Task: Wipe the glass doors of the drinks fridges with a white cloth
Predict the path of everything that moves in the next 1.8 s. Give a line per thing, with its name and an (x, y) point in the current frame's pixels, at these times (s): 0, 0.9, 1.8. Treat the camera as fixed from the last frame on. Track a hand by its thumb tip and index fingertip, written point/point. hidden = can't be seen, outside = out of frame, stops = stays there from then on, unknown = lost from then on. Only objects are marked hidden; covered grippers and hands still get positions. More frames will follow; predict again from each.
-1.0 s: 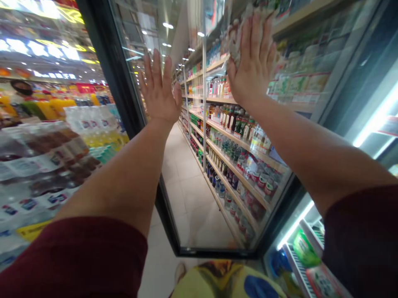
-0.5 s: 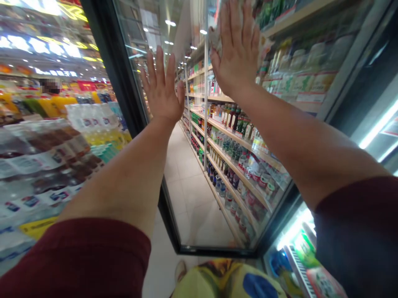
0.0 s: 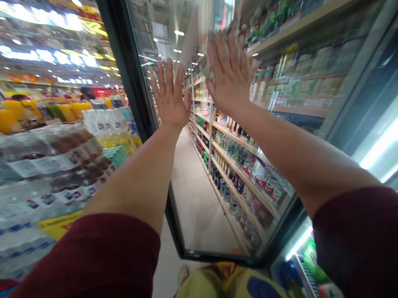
white patterned cloth: (230, 60) (240, 139) (223, 166)
black-framed glass fridge door: (230, 124) (221, 119) (222, 128)
left hand: (189, 91)/(179, 66) (189, 152)/(180, 134) (191, 153)/(181, 137)
right hand: (212, 81)/(209, 45) (234, 150)/(229, 132) (225, 171)/(212, 162)

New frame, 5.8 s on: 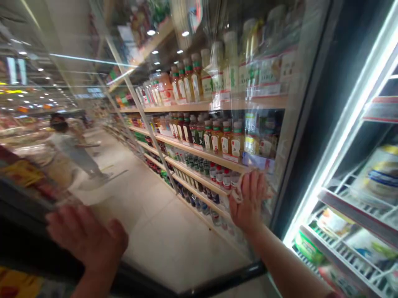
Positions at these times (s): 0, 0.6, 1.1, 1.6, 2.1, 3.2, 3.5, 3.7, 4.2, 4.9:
white patterned cloth: (250, 186) (236, 196) (231, 206) (218, 193) (185, 192) (169, 187) (165, 203) (173, 200) (200, 215) (232, 239)
black-framed glass fridge door: hidden (174, 150) (178, 150) (178, 147) (158, 145) (141, 158) (138, 156) (138, 159) (158, 178) (190, 225)
right hand: (234, 191)/(249, 171) (221, 208)/(223, 187) (213, 217)/(216, 196) (204, 204)/(206, 182) (173, 202)/(173, 180) (163, 198)/(174, 166) (152, 214)/(157, 186) (158, 215)/(160, 188) (189, 225)/(181, 210) (220, 246)/(227, 236)

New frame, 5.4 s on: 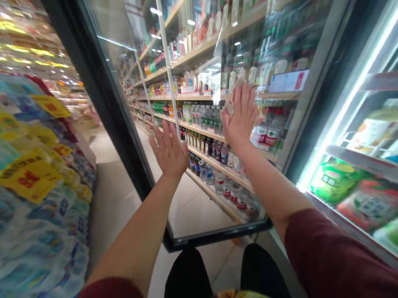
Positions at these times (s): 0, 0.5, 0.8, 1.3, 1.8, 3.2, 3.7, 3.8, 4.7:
white patterned cloth: (241, 108) (230, 121) (215, 126) (232, 114) (205, 137) (185, 113) (190, 111) (208, 127) (193, 143)
black-framed glass fridge door: (208, 108) (212, 104) (212, 107) (210, 107) (209, 103) (207, 118) (203, 118) (204, 121) (205, 124)
left hand: (186, 142)/(172, 124) (187, 141)/(174, 123) (186, 140)/(174, 123) (186, 138)/(173, 122) (212, 154)/(198, 126) (209, 131)/(200, 104) (216, 128)/(214, 104) (222, 140)/(226, 119) (210, 152)/(207, 132)
right hand: (222, 117)/(231, 94) (213, 128)/(219, 106) (201, 138)/(199, 117) (212, 126)/(213, 102) (201, 148)/(197, 126) (262, 135)/(266, 120) (262, 138)/(267, 121) (262, 138)/(268, 121) (263, 139)/(271, 121)

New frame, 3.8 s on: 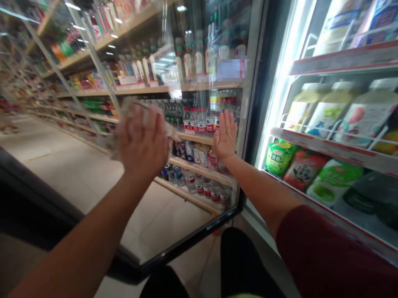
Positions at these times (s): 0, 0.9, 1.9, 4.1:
white patterned cloth: (142, 128) (126, 152) (140, 143) (80, 95)
black-framed glass fridge door: (143, 120) (148, 124) (150, 131) (166, 129)
left hand: (169, 142)/(165, 115) (157, 159)/(146, 135) (168, 151)/(165, 124) (155, 136)/(142, 96)

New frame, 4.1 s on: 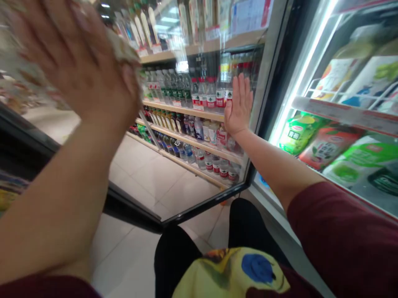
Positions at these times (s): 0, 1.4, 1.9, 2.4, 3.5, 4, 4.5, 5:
white patterned cloth: (65, 46) (158, 123) (149, 123) (89, 113) (89, 54) (72, 54) (84, 102) (106, 133)
black-framed glass fridge door: (171, 99) (164, 102) (156, 107) (152, 106) (157, 102) (157, 102) (157, 105) (155, 102)
left hand: (159, 105)/(138, 51) (180, 137)/(187, 115) (178, 138)/(187, 116) (138, 134)/(128, 103) (144, 84)/(119, 26) (139, 82)/(98, 23) (133, 124)/(108, 87) (148, 144)/(131, 118)
right hand: (230, 102)/(233, 81) (210, 108)/(208, 87) (213, 108)/(211, 87) stops

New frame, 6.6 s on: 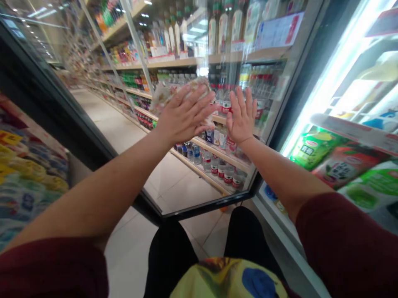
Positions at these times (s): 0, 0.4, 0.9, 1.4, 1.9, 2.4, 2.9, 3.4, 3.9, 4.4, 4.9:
white patterned cloth: (182, 98) (187, 77) (193, 15) outside outside outside outside (255, 4) (266, 32) (278, 31) (278, 55)
black-framed glass fridge door: (177, 99) (174, 91) (173, 90) (169, 87) (175, 87) (170, 86) (173, 90) (172, 91) (172, 92) (169, 93) (167, 92)
left hand: (211, 124)/(213, 95) (168, 72)/(162, 5) (127, 58)/outside (133, 61)/(101, 3) (134, 63)/(102, 4) (134, 59)/(98, 1) (133, 71)/outside (131, 68)/outside stops
right hand: (230, 115)/(228, 96) (179, 102)/(172, 75) (169, 56)/(168, 13) (146, 25)/outside (146, 27)/outside (175, 17)/outside (204, 16)/outside (231, 21)/outside (244, 44)/(255, 16) (255, 46)/(269, 18) (259, 65)/(273, 41)

